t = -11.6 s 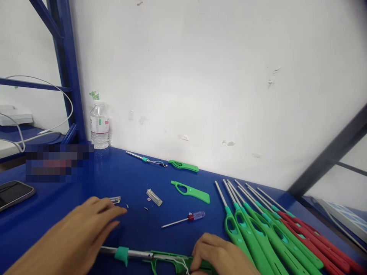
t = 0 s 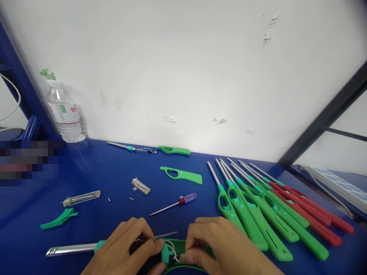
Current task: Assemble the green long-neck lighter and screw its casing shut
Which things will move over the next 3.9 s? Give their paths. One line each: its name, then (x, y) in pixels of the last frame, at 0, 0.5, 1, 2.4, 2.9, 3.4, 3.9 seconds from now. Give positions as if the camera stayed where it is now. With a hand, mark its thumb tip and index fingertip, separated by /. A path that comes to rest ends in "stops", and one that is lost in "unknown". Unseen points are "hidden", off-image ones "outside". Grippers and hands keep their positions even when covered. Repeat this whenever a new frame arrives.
open green long-neck lighter body: (175, 248) (157, 248) (157, 247) (154, 248) stops
clear lighter fuel tank: (141, 186) (141, 186) (141, 186) hidden (159, 183) (178, 203) (156, 224)
right hand: (187, 258)/(185, 262) (189, 259)/(185, 262) (188, 259)/(187, 264) (132, 186)/(137, 177) (157, 189)/(157, 192) (174, 205)/(163, 205) (159, 226)/(141, 223)

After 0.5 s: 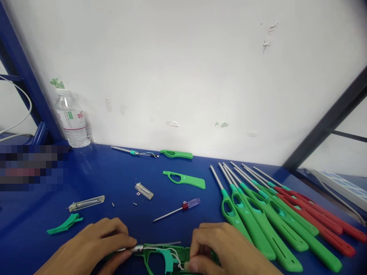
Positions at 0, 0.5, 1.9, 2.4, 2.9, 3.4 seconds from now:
clear lighter fuel tank: (144, 191) (144, 191) hidden (162, 188) (181, 208) (160, 229)
right hand: (193, 266)/(189, 270) (192, 267)/(192, 272) (135, 190)/(140, 181) (160, 194)/(160, 197) (177, 210)/(166, 210) (162, 232)/(145, 229)

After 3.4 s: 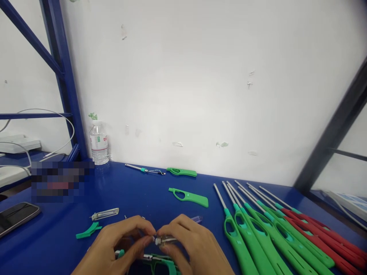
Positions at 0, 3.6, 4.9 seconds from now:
open green long-neck lighter body: (161, 261) (177, 271) outside
clear lighter fuel tank: (166, 241) hidden (198, 261)
left hand: (155, 232)/(153, 241) (166, 254)/(171, 262) (163, 255)/(175, 258)

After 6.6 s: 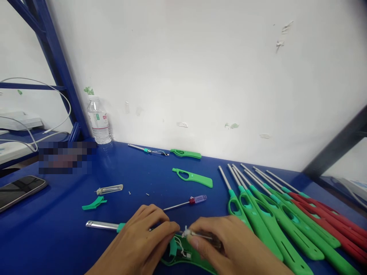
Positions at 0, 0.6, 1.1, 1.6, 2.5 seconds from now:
open green long-neck lighter body: (179, 250) (179, 252) (177, 254) (177, 254) (177, 258)
teal lighter trigger: (173, 247) (173, 250) (172, 251) (172, 251) (172, 255)
clear lighter fuel tank: (201, 237) (200, 240) (198, 243) (198, 243) (199, 247)
left hand: (165, 229)/(180, 232) (169, 232)/(178, 241) (171, 231)/(179, 243) (170, 232)/(178, 244) (170, 238)/(179, 249)
right hand: (191, 240)/(193, 257) (190, 245)/(189, 261) (188, 254)/(189, 261) (190, 254)/(190, 268) (193, 257)/(198, 271)

